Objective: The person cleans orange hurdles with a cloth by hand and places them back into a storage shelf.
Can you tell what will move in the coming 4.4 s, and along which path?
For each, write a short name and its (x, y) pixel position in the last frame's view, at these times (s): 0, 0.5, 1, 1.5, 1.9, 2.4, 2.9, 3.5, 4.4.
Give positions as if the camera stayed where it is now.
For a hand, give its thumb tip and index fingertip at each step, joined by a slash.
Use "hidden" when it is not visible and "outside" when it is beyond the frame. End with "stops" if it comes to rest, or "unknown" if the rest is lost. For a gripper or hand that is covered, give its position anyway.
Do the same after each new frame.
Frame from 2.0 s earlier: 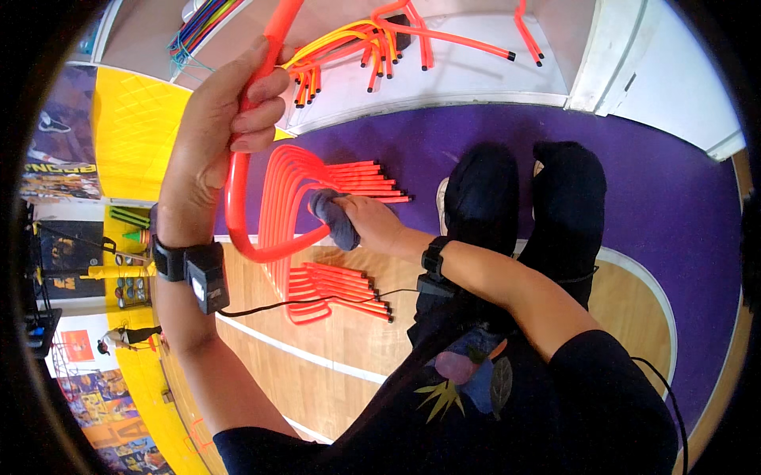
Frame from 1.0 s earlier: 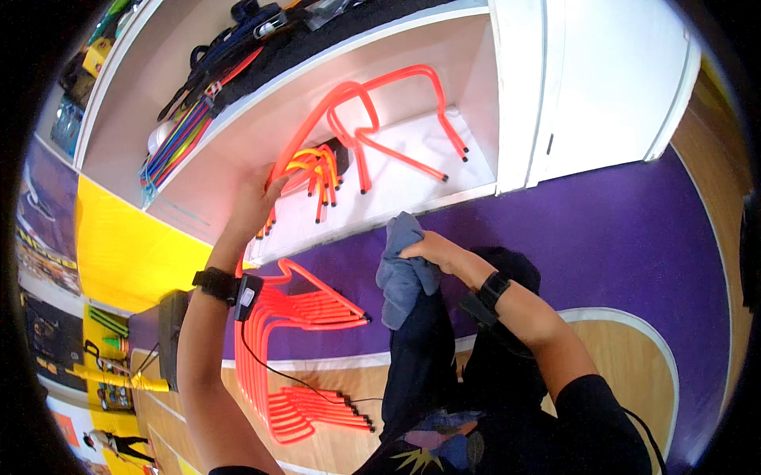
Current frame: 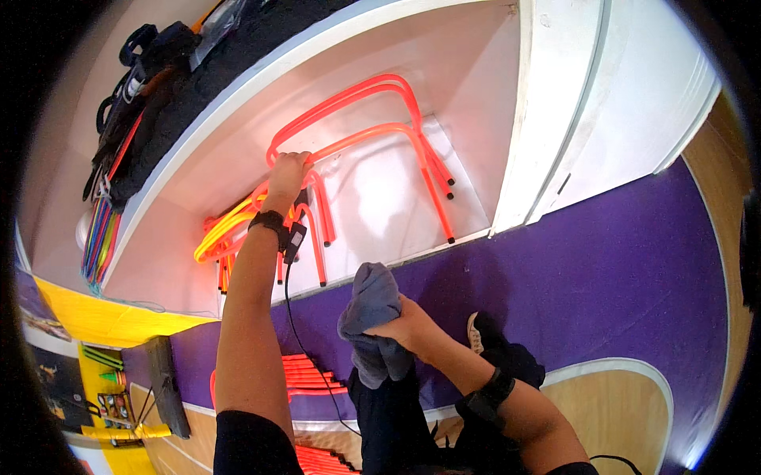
blue-grey cloth: (371, 321) (367, 300) (367, 298) (358, 346) (341, 381) (312, 461) (320, 423) (340, 411) (400, 329)
orange hurdle: (357, 137) (348, 111) (330, 114) stops
orange hurdle: hidden hidden hidden (253, 434) (272, 441) (320, 458) (367, 463) (288, 438) (172, 441)
left hand: (311, 165)/(307, 159) (314, 137)/(310, 123) (316, 273)/(307, 250) (273, 461)/(249, 465) (289, 473)/(279, 474) outside outside outside outside
right hand: (362, 330)/(365, 305) (358, 318)/(367, 292) (367, 318)/(366, 289) (357, 337)/(356, 318) (338, 374)/(332, 360) (300, 448)/(298, 447) (312, 396)/(312, 404) (322, 377)/(309, 370) (402, 346)/(396, 321)

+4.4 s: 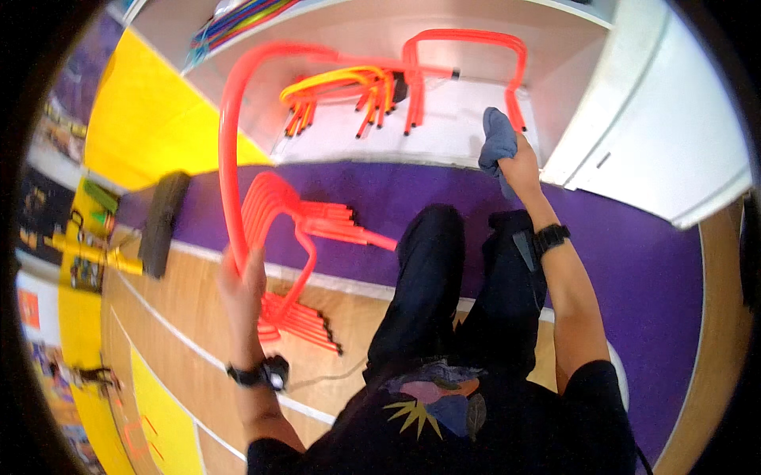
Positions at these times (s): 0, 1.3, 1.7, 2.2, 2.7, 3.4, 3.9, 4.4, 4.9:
blue-grey cloth: (496, 142) (387, 254) (373, 242) (404, 192) (494, 193) (475, 168) (484, 153) (481, 144) (484, 141)
orange hurdle: (228, 154) (189, 170) (171, 160) (152, 154) (354, 82) (477, 50) (462, 39) (461, 39) (465, 35)
left hand: (253, 248)/(255, 255) (215, 239)/(228, 225) (202, 235)/(219, 238) (189, 222)/(203, 231) (311, 162)/(313, 169) (424, 70)/(415, 67) (399, 56)/(396, 54) (407, 50)/(403, 48) (404, 51)/(404, 35)
right hand: (493, 154)/(495, 138) (386, 260)/(383, 232) (378, 247)/(366, 217) (423, 190)/(421, 183) (497, 190)/(499, 175) (476, 175)/(478, 163) (481, 157)/(485, 147) (477, 148)/(484, 142) (478, 143)/(486, 140)

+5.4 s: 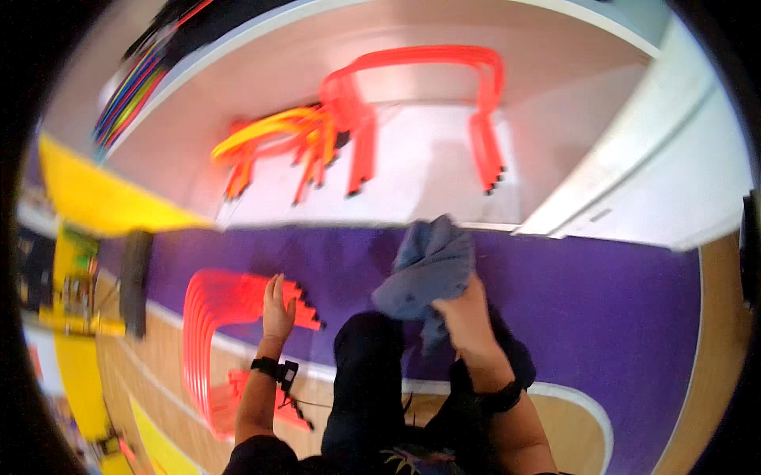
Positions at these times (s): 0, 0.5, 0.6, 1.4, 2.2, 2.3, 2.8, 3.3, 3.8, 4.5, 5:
blue-grey cloth: (428, 267) (399, 312) (403, 303) (236, 394) (251, 405) (254, 391) (323, 305) (236, 399) (245, 389) (240, 444) (228, 445)
orange hurdle: hidden (210, 345) (215, 339) (242, 376) (260, 374) (256, 377) (210, 384) (222, 349) (242, 362) (221, 345) (179, 367)
left hand: (290, 297)/(278, 273) (221, 382)/(197, 374) (227, 381)/(204, 372) (253, 414)/(246, 420) (260, 422)/(251, 419) (254, 430)/(247, 431) (224, 461)/(216, 462) (207, 407)/(222, 404) (199, 384)/(219, 379) (215, 325)/(232, 319) (184, 380)/(198, 380)
right hand: (422, 291)/(434, 263) (400, 318)/(406, 290) (406, 307)/(413, 278) (260, 398)/(232, 395) (268, 424)/(248, 425) (275, 409)/(255, 413) (321, 317)/(335, 291) (235, 403)/(232, 365) (232, 402)/(244, 363) (234, 456)/(228, 414) (229, 464)/(222, 443)

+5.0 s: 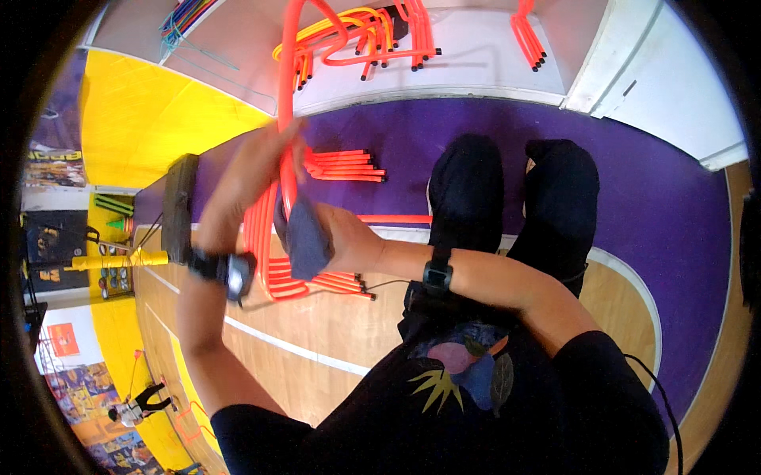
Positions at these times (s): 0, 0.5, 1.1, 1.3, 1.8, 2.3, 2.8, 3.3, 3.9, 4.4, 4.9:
blue-grey cloth: (306, 237) (298, 246) (368, 244) (393, 206) (467, 116) (456, 92) (469, 63) (478, 53) (474, 52) (473, 63) (435, 95)
orange hurdle: (287, 95) (231, 91) (284, 15) outside (468, 0) outside outside outside outside stops
left hand: (286, 113)/(297, 127) (209, 164)/(237, 177) (235, 162)/(246, 173) (280, 107)/(284, 118) (416, 26)/(408, 21) outside outside outside (419, 12)/outside (319, 186)/(299, 172) (290, 250)/(272, 253)
right hand: (300, 271)/(297, 238) (300, 250)/(292, 236) (379, 250)/(370, 236) (394, 211)/(384, 184) (472, 103)/(468, 96) (457, 88)/(454, 80) (468, 60)/(469, 58) (475, 50)/(476, 50) (471, 49)/(473, 47) (475, 57)/(474, 51) (446, 85)/(444, 75)

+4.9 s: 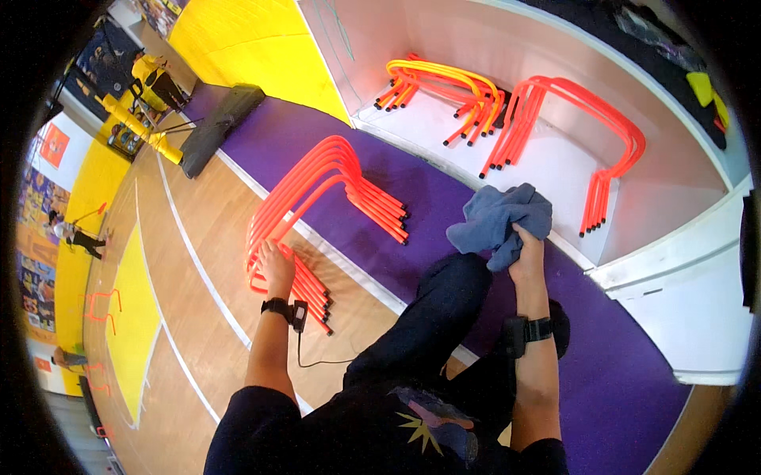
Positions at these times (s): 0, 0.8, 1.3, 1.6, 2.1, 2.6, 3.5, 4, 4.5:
blue-grey cloth: (499, 221) (388, 232) (419, 255) (450, 250) (462, 172) (505, 273) (371, 266) (400, 266) (417, 246)
orange hurdle: (302, 209) (361, 261) (382, 272) (399, 296) (380, 292) (332, 240) (281, 113) (231, 77) (242, 86)
left hand: (290, 251)/(272, 242) (338, 311)/(333, 314) (345, 314)/(339, 316) (347, 326)/(339, 328) (306, 320)/(294, 321) (290, 262)/(284, 251) (302, 7)/(287, 59) (251, 143)/(275, 158) (226, 225)/(262, 251)
right hand: (514, 221)/(518, 208) (410, 202)/(397, 199) (449, 222)/(428, 216) (478, 220)/(460, 215) (468, 193)/(482, 161) (512, 250)/(520, 237) (389, 277)/(380, 259) (420, 277)/(412, 262) (434, 262)/(434, 244)

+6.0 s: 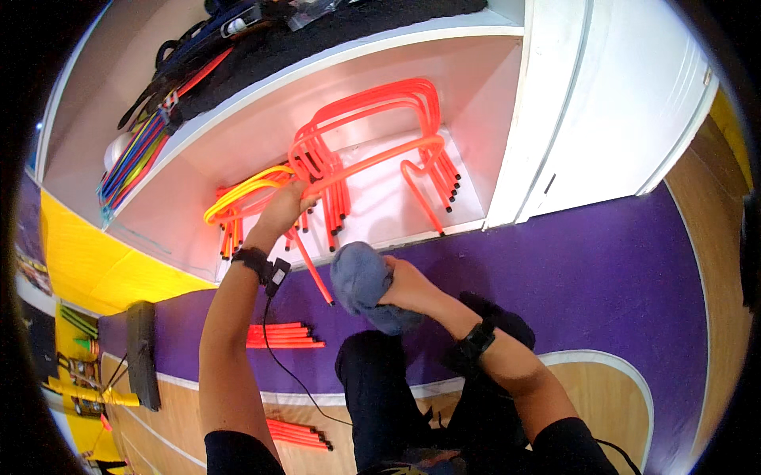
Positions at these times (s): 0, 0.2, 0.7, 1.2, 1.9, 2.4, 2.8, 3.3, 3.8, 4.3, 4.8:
blue-grey cloth: (364, 285) (371, 284) (373, 253) (372, 247) (371, 235) (383, 226) (393, 220) (384, 230) (375, 238) (351, 277) (319, 336)
orange hurdle: (371, 160) (381, 141) (367, 126) (360, 121) (365, 129) (372, 112) (375, 111) (369, 113) (360, 120) stops
orange hurdle: hidden hidden hidden hidden hidden hidden hidden hidden (219, 383) (219, 383) (259, 398)
left hand: (319, 199)/(304, 194) (324, 173)/(311, 166) (310, 152)/(302, 149) (303, 146)/(295, 141) (321, 140)/(302, 141) (345, 113)/(355, 114) (349, 112)/(352, 109) (347, 110)/(364, 115) (309, 259)/(316, 260) (242, 422)/(217, 420) (277, 426)/(275, 429)
right hand: (372, 300)/(372, 271) (370, 299)/(373, 271) (373, 270)/(380, 247) (370, 261)/(377, 244) (370, 248)/(379, 234) (380, 240)/(389, 227) (391, 231)/(399, 222) (383, 245)/(393, 228) (378, 250)/(382, 232) (363, 274)/(362, 257) (328, 343)/(326, 323)

